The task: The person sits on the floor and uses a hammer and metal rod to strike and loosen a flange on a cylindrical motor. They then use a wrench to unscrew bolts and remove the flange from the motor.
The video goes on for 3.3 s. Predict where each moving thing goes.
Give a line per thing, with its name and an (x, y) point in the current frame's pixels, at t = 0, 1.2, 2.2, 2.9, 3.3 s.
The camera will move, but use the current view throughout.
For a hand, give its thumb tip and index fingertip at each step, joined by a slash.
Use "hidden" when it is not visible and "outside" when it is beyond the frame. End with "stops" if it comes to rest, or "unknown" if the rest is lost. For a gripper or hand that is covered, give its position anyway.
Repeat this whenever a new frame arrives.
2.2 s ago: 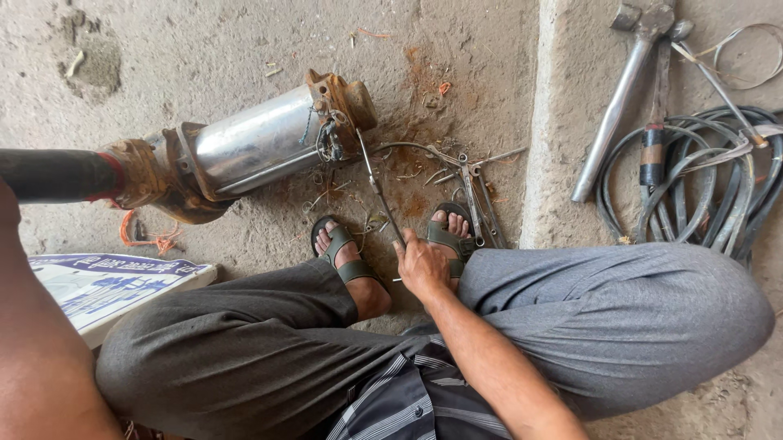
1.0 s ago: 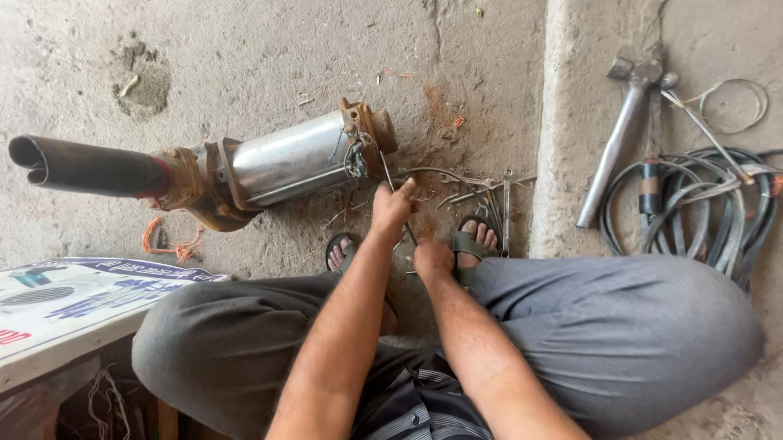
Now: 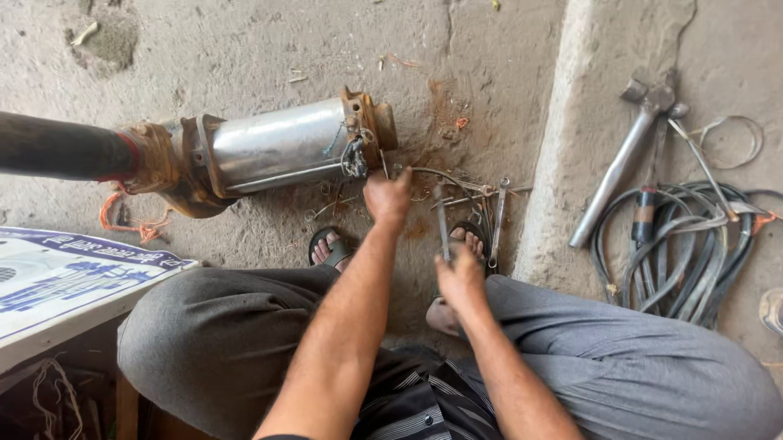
dark metal rod: (443, 230) (466, 185) (470, 175) stops
small steel wrench: (384, 167) (402, 164) (325, 154) (364, 191) (365, 192)
left hand: (412, 162)/(393, 174) (420, 141)/(419, 149) (339, 149)/(353, 161) (364, 178)/(377, 198) (369, 178)/(382, 199)
right hand: (433, 253)/(444, 244) (464, 200)/(472, 190) (380, 133)/(384, 142) (386, 138)/(389, 145) (387, 142)/(390, 144)

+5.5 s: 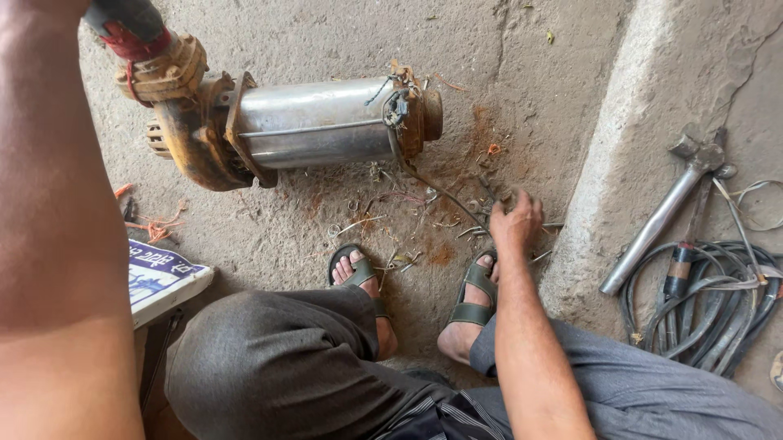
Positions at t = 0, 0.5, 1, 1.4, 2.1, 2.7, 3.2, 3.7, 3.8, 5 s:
steel pump motor with rusty housing: hidden (303, 115) (305, 64) (306, 61) (311, 73) (313, 78) (316, 186) (305, 224) (304, 220) (321, 227)
small steel wrench: hidden hidden hidden (165, 107) (246, 144) hidden hidden hidden hidden hidden
right hand: (492, 197)/(508, 183) (395, 170)/(416, 166) (397, 112)/(413, 117) (396, 106)/(412, 113) (395, 108)/(415, 123) (394, 126)/(412, 142) (402, 226)/(422, 225) (399, 264)/(418, 246) (397, 264)/(416, 237) (409, 248)/(413, 221)

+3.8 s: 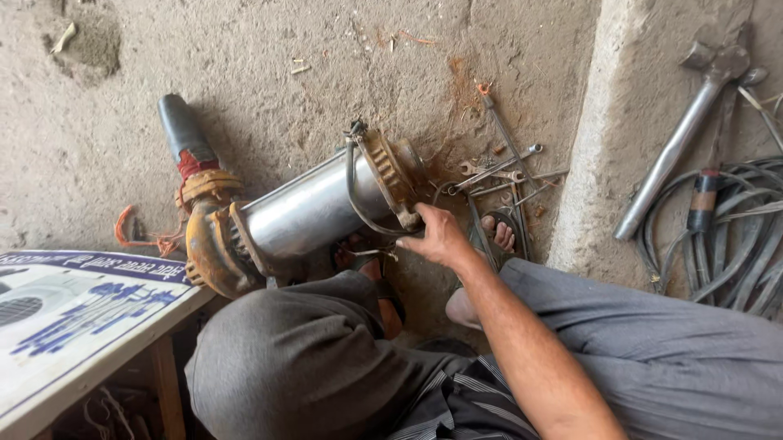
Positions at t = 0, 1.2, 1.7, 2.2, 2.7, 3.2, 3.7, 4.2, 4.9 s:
small steel wrench: hidden hidden (373, 97) (448, 212) (434, 214) (440, 203) (434, 200) (443, 199) (447, 196)
left hand: (285, 266)/(301, 263) (203, 322)/(214, 335) (379, 137)/(375, 148) (459, 200)/(467, 208) (445, 197)/(446, 190) (426, 185)/(441, 188) (422, 188)/(437, 185) (423, 183)/(434, 187) (427, 179)/(439, 181)
right hand: (398, 241)/(414, 210) (407, 223)/(407, 194) (337, 301)/(328, 287) (462, 202)/(453, 208) (445, 235)/(448, 220) (451, 218)/(458, 218) (441, 211)/(448, 209) (659, 128)/(715, 117) (657, 127)/(708, 113)

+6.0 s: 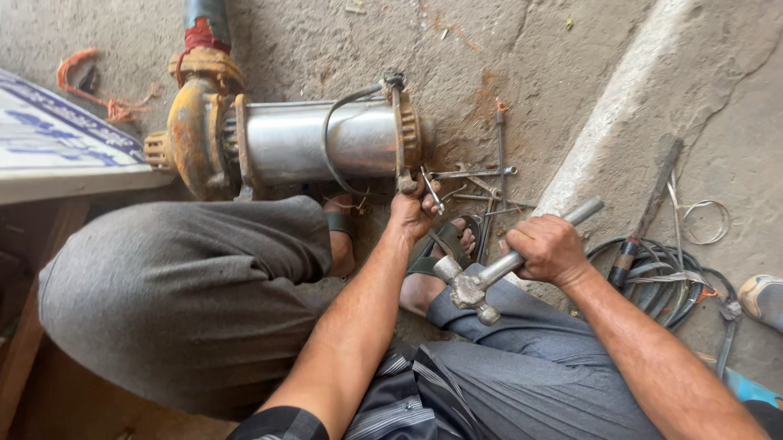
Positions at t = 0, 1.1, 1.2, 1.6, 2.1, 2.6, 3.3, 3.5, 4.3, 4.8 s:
steel ball-peen hammer: (516, 258) (508, 244) (506, 251) (512, 243) (515, 229) (507, 240) (508, 238) (506, 239) (621, 232) (626, 241)
left hand: (421, 166)/(430, 169) (420, 165)/(428, 170) (420, 166)/(428, 172) (419, 167)/(427, 172) (420, 165)/(428, 170) (417, 166)/(427, 172) (423, 170)/(429, 175) (425, 169)/(430, 174) (437, 197)/(420, 206) (408, 181)/(406, 171)
right hand: (506, 239)/(519, 241) (498, 233)/(512, 235) (498, 233)/(511, 233) (498, 223)/(514, 230) (498, 217)/(515, 226) (504, 234)/(510, 234) (496, 242)/(503, 240) (492, 240)/(501, 239) (591, 212)/(618, 212) (396, 174)/(410, 165)

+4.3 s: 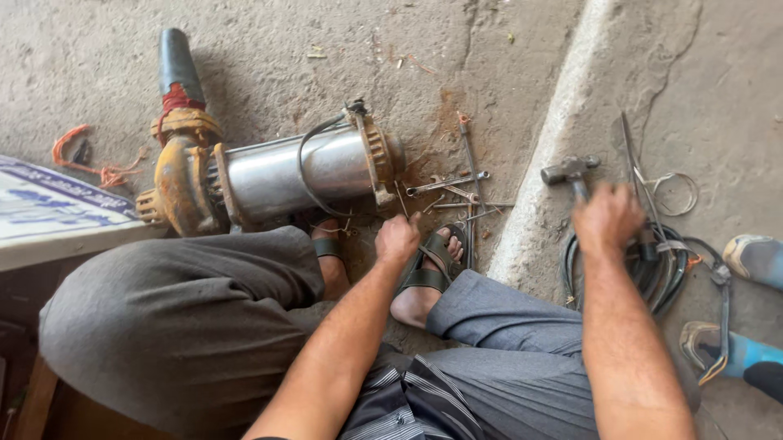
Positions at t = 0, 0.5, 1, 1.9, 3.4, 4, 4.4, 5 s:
small steel wrench: (403, 203) (403, 195) (408, 179) (432, 184) (505, 206) stops
open-ended steel wrench: (455, 189) (455, 189) (455, 189) (455, 189) (452, 193) (424, 182) (398, 201) (399, 191)
left hand: (420, 211)/(406, 223) (386, 199)/(384, 190) (307, 192)/(324, 147) (311, 217)/(324, 146) (320, 217)/(344, 164) (346, 217)/(377, 163) (354, 217)/(381, 168) (337, 219)/(372, 163)
right hand: (569, 202)/(594, 199) (377, 196)/(389, 185) (403, 192)/(412, 184) (417, 192)/(420, 189) (453, 202)/(462, 197) (418, 189)/(423, 183) (396, 207)/(399, 210) (401, 207)/(396, 218)

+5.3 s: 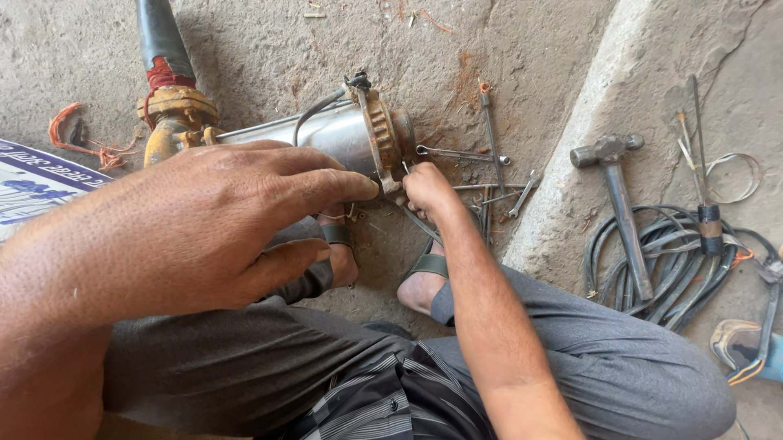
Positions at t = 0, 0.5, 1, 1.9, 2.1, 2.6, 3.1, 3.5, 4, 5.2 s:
open-ended steel wrench: (406, 170) (411, 172) (417, 180) hidden hidden (411, 173) (432, 174) hidden hidden hidden
left hand: (319, 255)/(367, 187) (322, 232)/(358, 163) (325, 233)/(368, 161) (323, 236)/(359, 160) (320, 235)/(354, 162) (312, 229)/(350, 154) (311, 226)/(354, 153) (313, 228)/(349, 149) (300, 215)/(339, 143) (298, 216)/(334, 140)
right hand: (407, 183)/(399, 189) (421, 180)/(418, 151) (413, 185)/(414, 175) (412, 155)/(413, 147) (411, 153)/(415, 151) (420, 182)/(419, 169) (416, 168)/(411, 169) (403, 152)/(400, 151) (402, 154)/(402, 157) (402, 155)/(401, 160)

